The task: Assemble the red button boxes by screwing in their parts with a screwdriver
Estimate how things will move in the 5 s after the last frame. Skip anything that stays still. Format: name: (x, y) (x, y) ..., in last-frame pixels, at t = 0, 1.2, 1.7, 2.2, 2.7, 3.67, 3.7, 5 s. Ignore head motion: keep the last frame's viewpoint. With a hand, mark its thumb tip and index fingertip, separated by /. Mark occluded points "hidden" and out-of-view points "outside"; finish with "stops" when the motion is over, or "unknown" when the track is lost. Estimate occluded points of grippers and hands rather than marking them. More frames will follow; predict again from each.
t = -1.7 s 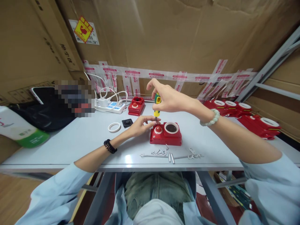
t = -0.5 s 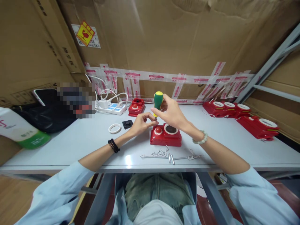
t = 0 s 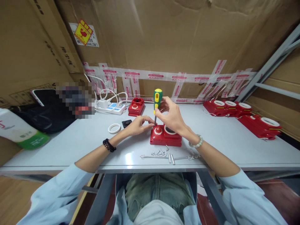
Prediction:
green and yellow screwdriver: (157, 103) (159, 104) (161, 106) (159, 106) (160, 103) (181, 100) (180, 100) (161, 114)
left hand: (154, 125)/(155, 126) (157, 125)/(153, 126) (158, 125)/(154, 126) (158, 125)/(154, 126) (158, 122)/(152, 124) (163, 153)/(163, 153) (162, 151)/(162, 151) (159, 141)/(159, 128)
right hand: (155, 110)/(156, 104) (152, 110)/(154, 107) (149, 108)/(153, 108) (147, 109)/(153, 107) (149, 108)/(157, 106) (166, 101)/(171, 106) (166, 101)/(171, 107) (149, 116)/(163, 122)

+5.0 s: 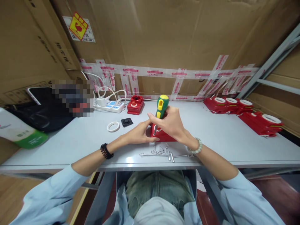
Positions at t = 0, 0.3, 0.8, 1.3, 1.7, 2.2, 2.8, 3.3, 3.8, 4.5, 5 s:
left hand: (159, 139)/(159, 126) (159, 140)/(158, 130) (159, 131)/(158, 130) (161, 135)/(157, 133) (163, 140)/(162, 120) (161, 138)/(160, 129) (161, 139)/(162, 125) (161, 139)/(162, 125) (160, 139)/(161, 128) (161, 139)/(161, 128) (160, 139)/(162, 125)
right hand: (148, 114)/(162, 120) (143, 117)/(155, 120) (145, 115)/(155, 115) (146, 114)/(149, 101) (149, 110)/(152, 98) (148, 111)/(154, 105) (150, 110)/(157, 103) (153, 113)/(160, 108) (148, 111)/(159, 112) (150, 117)/(157, 109) (148, 116)/(157, 110)

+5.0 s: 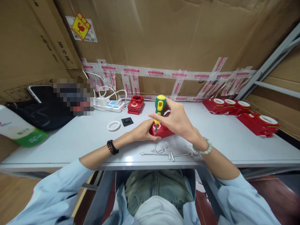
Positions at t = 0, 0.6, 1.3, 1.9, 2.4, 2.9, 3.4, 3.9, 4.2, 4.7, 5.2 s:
green and yellow screwdriver: (160, 109) (162, 111) (162, 107) (161, 108) (158, 108) (161, 108) (164, 107) (158, 105) (156, 106) (159, 106) (183, 91)
left hand: (160, 138)/(162, 125) (160, 138)/(164, 123) (159, 130)/(159, 123) (161, 130)/(155, 130) (162, 130)/(157, 131) (163, 131)/(156, 131) (164, 131)/(155, 129) (163, 132)/(156, 127) (162, 130)/(157, 130) (158, 132)/(155, 133) (163, 144)/(167, 136)
right hand: (149, 115)/(158, 109) (152, 119)/(155, 108) (156, 116)/(156, 97) (154, 117)/(155, 108) (152, 117)/(156, 111) (153, 116)/(154, 109) (153, 114)/(154, 105) (151, 115)/(154, 108) (152, 116)/(153, 108) (153, 115)/(156, 109) (171, 96)/(175, 90)

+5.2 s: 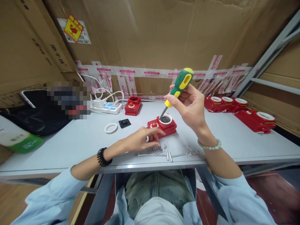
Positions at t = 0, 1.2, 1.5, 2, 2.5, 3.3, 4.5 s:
green and yellow screwdriver: (177, 91) (182, 103) (178, 109) (175, 116) (178, 113) (197, 98) (194, 99)
red box cover with knob: (161, 126) (162, 120) (162, 118) (161, 122) (162, 118) (177, 97) (175, 98)
white plastic ring: (165, 119) (165, 114) (165, 111) (165, 116) (166, 111) (184, 91) (181, 92)
black square insert: (165, 119) hidden hidden hidden hidden (165, 117) (107, 113)
left hand: (160, 145)/(164, 137) (157, 130)/(157, 113) (157, 129)/(157, 112) (158, 132)/(158, 116) (158, 129)/(158, 111) (167, 121)/(166, 117) (111, 116)/(112, 105)
right hand: (165, 96)/(169, 89) (170, 106)/(173, 105) (167, 115)/(168, 112) (167, 125)/(163, 120) (169, 124)/(165, 107) (181, 100)/(185, 94) (178, 102)/(183, 97)

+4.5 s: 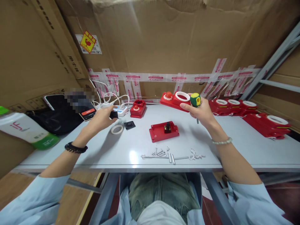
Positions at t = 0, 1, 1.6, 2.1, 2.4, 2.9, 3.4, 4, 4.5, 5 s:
green and yellow screwdriver: (195, 103) (193, 103) (180, 115) (180, 114) (179, 118) (180, 121) (175, 126) (175, 126) (179, 121) (180, 119)
red box cover with knob: (176, 101) (174, 103) (165, 119) (167, 113) (167, 116) (168, 113) (166, 113) (164, 118) (167, 115) (168, 113)
white plastic ring: (182, 96) (179, 98) (166, 114) (161, 110) (160, 111) (159, 112) (157, 114) (155, 115) (160, 112) (162, 109)
black square insert: (113, 115) (130, 124) stops
left hand: (118, 118)/(118, 108) (130, 119)/(131, 119) (167, 125)/(171, 106) (161, 113)/(163, 99) (162, 116)/(163, 105) (160, 119)/(163, 106) (155, 107)/(163, 114) (156, 108)/(160, 108) (153, 107)/(155, 121) (158, 117)/(160, 104)
right hand: (179, 106)/(185, 100) (177, 108)/(183, 102) (169, 127)/(169, 110) (167, 123)/(167, 112) (166, 124)/(166, 116) (163, 130)/(165, 110) (170, 120)/(162, 109) (166, 125)/(164, 107) (167, 125)/(169, 102) (168, 123)/(171, 100)

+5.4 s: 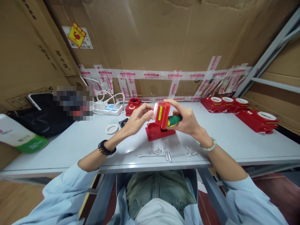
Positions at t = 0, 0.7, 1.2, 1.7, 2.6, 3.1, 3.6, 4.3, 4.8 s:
green and yellow screwdriver: (175, 120) (174, 120) (168, 128) (169, 125) (175, 119) (178, 117) (193, 105) (178, 112) (172, 118)
red box cover with knob: (163, 115) (162, 114) (159, 115) (159, 113) (165, 110) (167, 108) (162, 111) (161, 125) (158, 125)
white plastic ring: (155, 111) (154, 110) (145, 119) (126, 121) (109, 123) (106, 130) stops
left hand: (154, 110)/(155, 113) (156, 112)/(157, 108) (153, 105)/(150, 123) unknown
right hand: (163, 125)/(163, 102) (164, 123)/(163, 101) (167, 120)/(153, 114) (166, 120)/(157, 110) (168, 117)/(165, 101) (165, 121)/(169, 96) (176, 108)/(176, 90) (169, 117)/(174, 118) (167, 130)/(171, 123)

